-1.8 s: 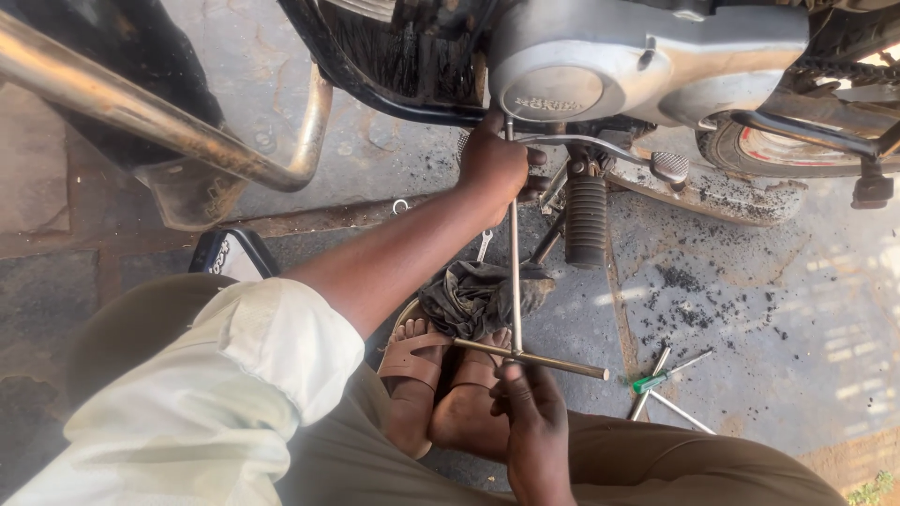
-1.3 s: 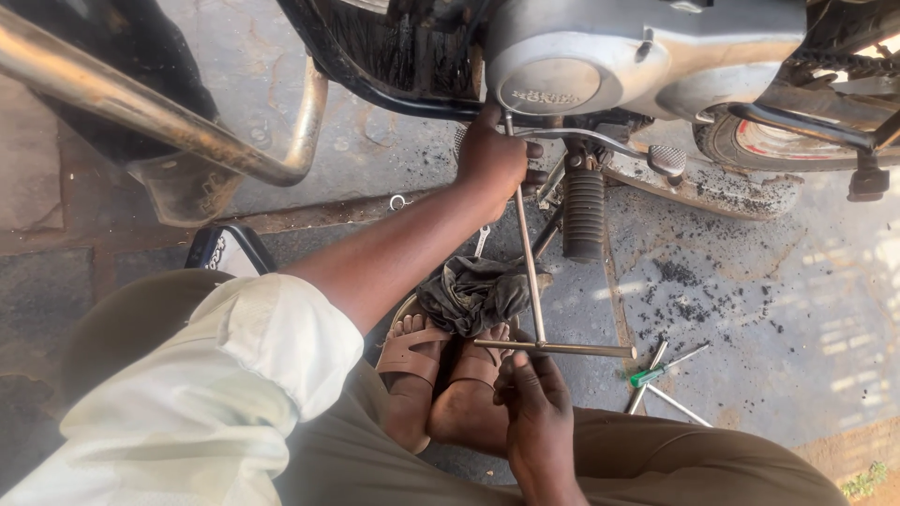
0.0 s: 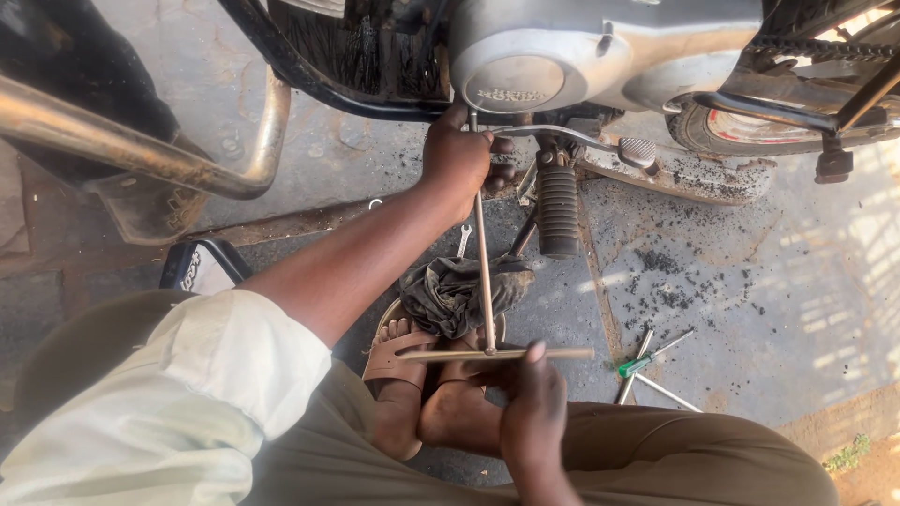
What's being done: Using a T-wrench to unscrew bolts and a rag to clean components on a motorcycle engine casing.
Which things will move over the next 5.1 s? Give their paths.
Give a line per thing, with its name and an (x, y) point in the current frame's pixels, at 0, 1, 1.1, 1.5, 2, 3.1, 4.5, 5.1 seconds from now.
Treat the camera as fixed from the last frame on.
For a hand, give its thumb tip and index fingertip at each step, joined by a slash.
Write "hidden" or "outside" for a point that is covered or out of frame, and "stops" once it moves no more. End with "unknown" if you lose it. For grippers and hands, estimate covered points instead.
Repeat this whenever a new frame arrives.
long steel T-wrench: (484, 260) (477, 267) (484, 268) (477, 259) (474, 257) (478, 238) (603, 250) (591, 243)
left hand: (481, 139)/(469, 101) (479, 137)/(479, 110) (487, 136)/(487, 108) (483, 132)/(484, 110) (482, 133)/(476, 99) (482, 130)/(482, 103) (658, 296)/(612, 243) (625, 303)/(618, 264)
right hand: (520, 346)/(496, 344) (495, 406)/(526, 386) (459, 362)/(495, 292) (432, 332)/(488, 272) (425, 335)/(488, 268) (482, 337)/(489, 270) (604, 360)/(598, 348) (581, 325)/(584, 326)

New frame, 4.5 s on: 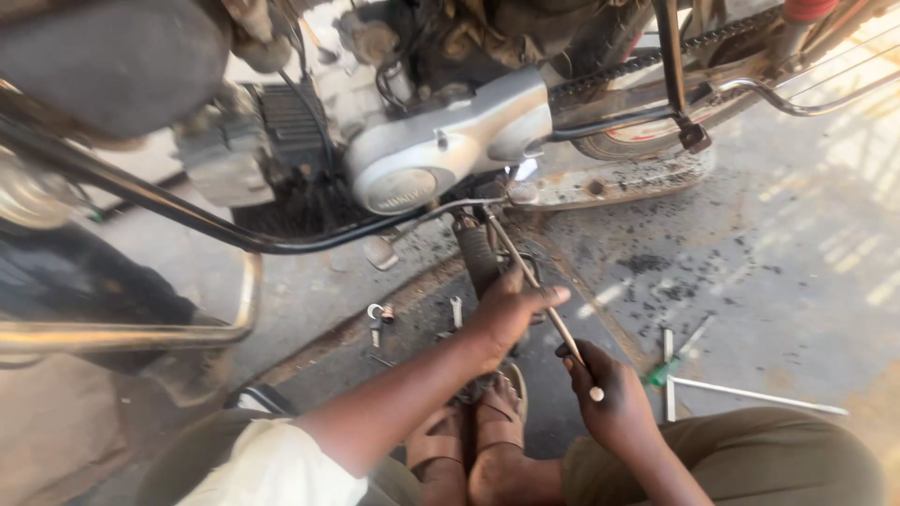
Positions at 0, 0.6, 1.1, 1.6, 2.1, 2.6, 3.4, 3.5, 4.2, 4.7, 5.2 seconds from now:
long steel T-wrench: (529, 275) (525, 273) (528, 275) (528, 274) (539, 273) (544, 279) (553, 280) (548, 281) (539, 279) stops
left hand: (569, 296)/(540, 265) (557, 311)/(554, 280) (556, 329)/(572, 306) (548, 327)/(566, 309) (561, 324)/(559, 323) (568, 310)/(571, 316) (569, 301)/(574, 297) (565, 299)/(570, 294) (559, 306)/(564, 298) (557, 304)/(563, 291) (555, 298)/(556, 285)
right hand: (572, 364)/(567, 355) (551, 341)/(556, 341) (551, 339)/(543, 349) (547, 337)/(539, 345) (560, 347)/(569, 315) (631, 352)/(623, 331) (585, 379)/(568, 358) (600, 365)/(582, 350) (600, 337)/(582, 341) (598, 339)/(583, 349) (589, 340)/(573, 344)

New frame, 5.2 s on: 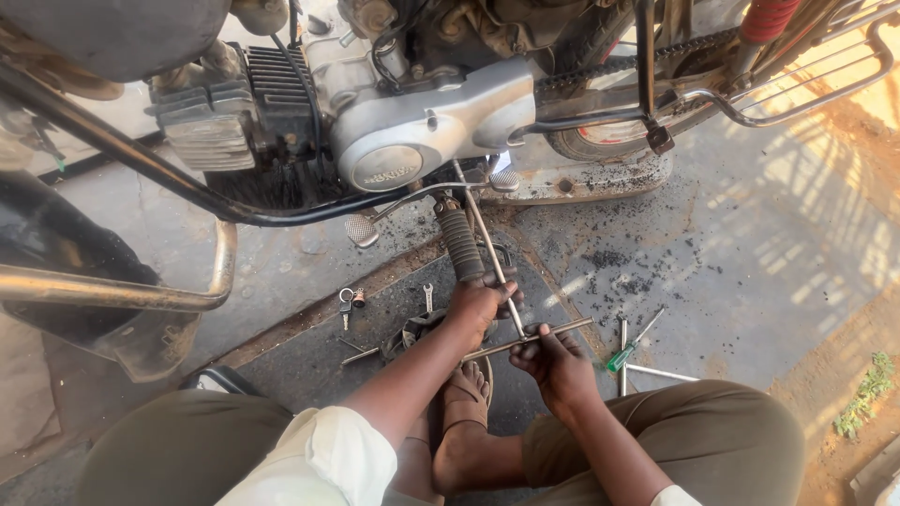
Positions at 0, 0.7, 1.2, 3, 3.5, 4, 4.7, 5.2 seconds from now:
long steel T-wrench: (496, 264) (512, 268) (500, 268) (500, 273) (497, 281) (509, 272) (515, 274) (513, 286)
left hand: (515, 287)/(517, 275) (539, 311)/(547, 312) (532, 310)/(535, 308) (512, 290)/(519, 282) (507, 288)/(513, 281) (535, 311)/(543, 315) (539, 302)/(547, 301) (530, 310)/(536, 304)
right hand: (545, 328)/(531, 332) (566, 339)/(558, 330) (562, 356)/(556, 334) unknown

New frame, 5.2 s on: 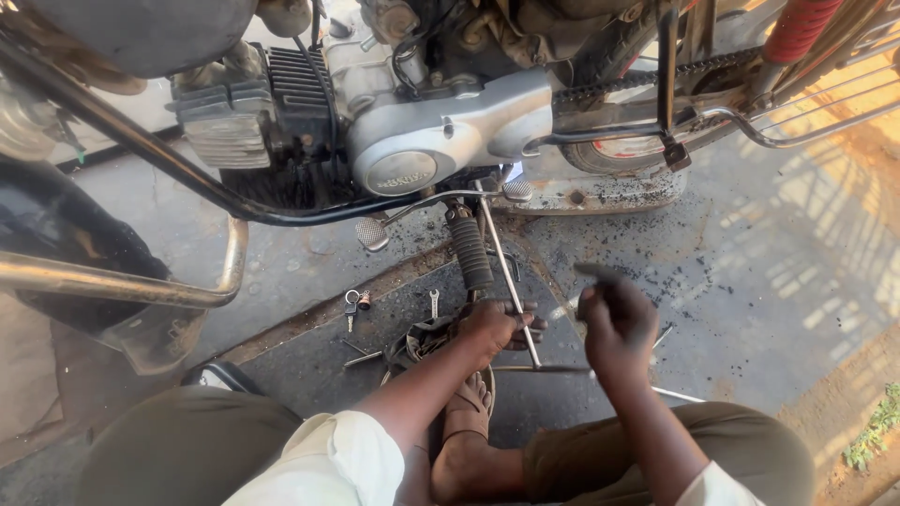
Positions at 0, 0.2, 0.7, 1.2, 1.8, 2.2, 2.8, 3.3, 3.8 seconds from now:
long steel T-wrench: (512, 291) (532, 312) (516, 329) (510, 322) (499, 317) stops
dark greasy rag: (423, 343) (423, 343) (423, 343) (423, 343) (424, 324) (412, 290) (392, 298) (394, 276) (377, 272)
small dark bolt: hidden hidden (495, 179) (504, 193) (514, 206) (517, 268) (454, 306) (463, 310) (468, 309)
left hand: (528, 316)/(534, 310) (543, 344)/(544, 346) (533, 353)/(514, 344) (509, 373)/(506, 354) (459, 334)/(451, 335) (408, 282)/(416, 292) (425, 308)/(439, 314) (438, 314)/(445, 318) (427, 303)/(440, 299)
right hand: (589, 292)/(580, 273) (574, 211)/(557, 201) (532, 146)/(491, 150) (526, 155)/(471, 172) (520, 211)/(522, 210) (525, 280)/(522, 263) (466, 308)/(468, 299) (471, 308)/(478, 299) (470, 306)/(479, 297)

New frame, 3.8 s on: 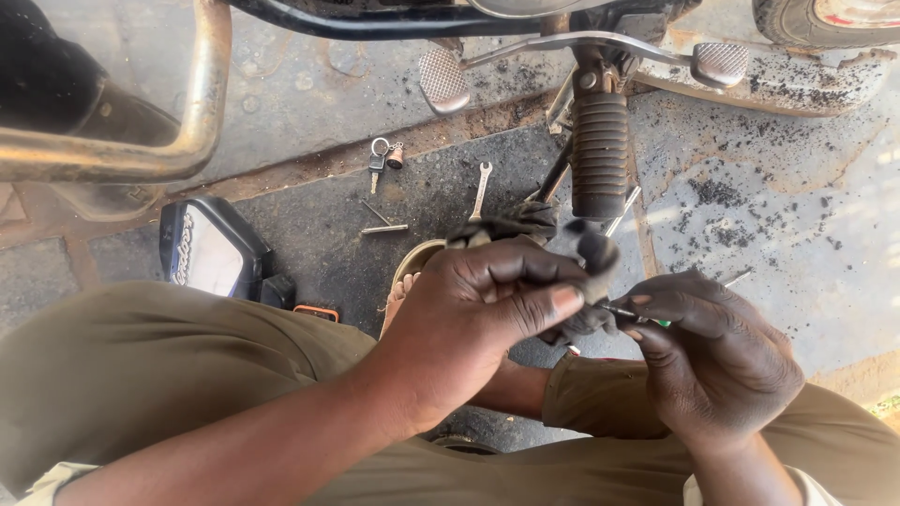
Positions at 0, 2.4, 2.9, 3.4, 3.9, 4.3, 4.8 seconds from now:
dark greasy rag: (562, 281) hidden hidden (513, 274) (565, 302) (563, 289) (548, 266)
right hand: (630, 311)/(647, 297) (585, 341)/(572, 326) (563, 325)/(563, 347) (577, 344)/(585, 324) (588, 369)/(605, 356) (578, 344)/(587, 328) (634, 324)/(651, 304)

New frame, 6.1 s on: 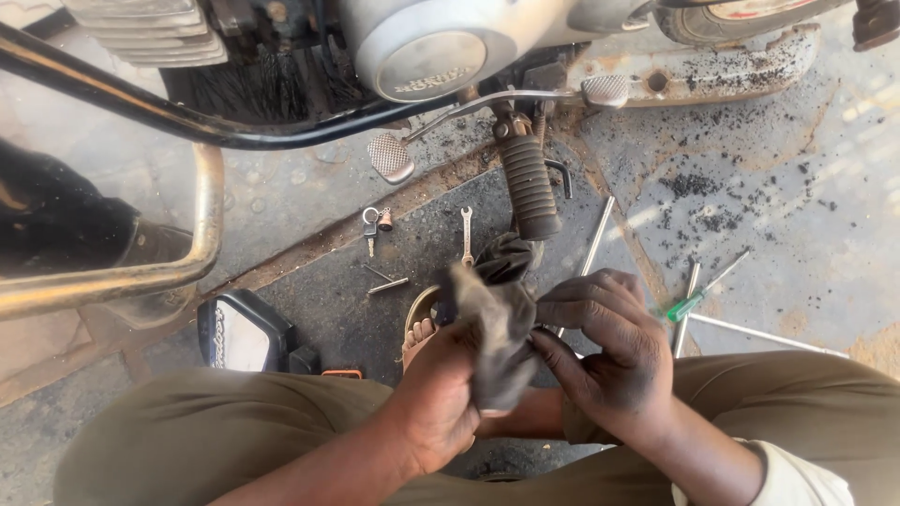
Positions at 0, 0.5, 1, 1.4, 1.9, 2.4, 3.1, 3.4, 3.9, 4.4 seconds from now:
dark greasy rag: (495, 316) (496, 305) (492, 290) (487, 285) (490, 285) (479, 285) (479, 285) (470, 280) (468, 289) (468, 287)
small dark bolt: (540, 326) (549, 311) (538, 308) (546, 320) (555, 343) (548, 342) hidden hidden hidden (514, 321)
left hand: (500, 329)/(520, 329) (479, 305)/(510, 311) (489, 311)/(515, 311) (511, 326)/(520, 318) (536, 356)/(534, 345) (528, 354)/(525, 345) (519, 345)/(519, 333) (517, 342)/(510, 334) (514, 321)/(515, 348) (497, 298)/(505, 331)
right hand: (532, 336)/(542, 315) (553, 320)/(552, 288) (546, 323)/(546, 301) (541, 336)/(555, 310) (540, 366)/(562, 325) (537, 354)/(556, 335) (522, 341)/(539, 317) (533, 323)/(537, 344) (539, 329)/(536, 318) (523, 335)/(525, 317)

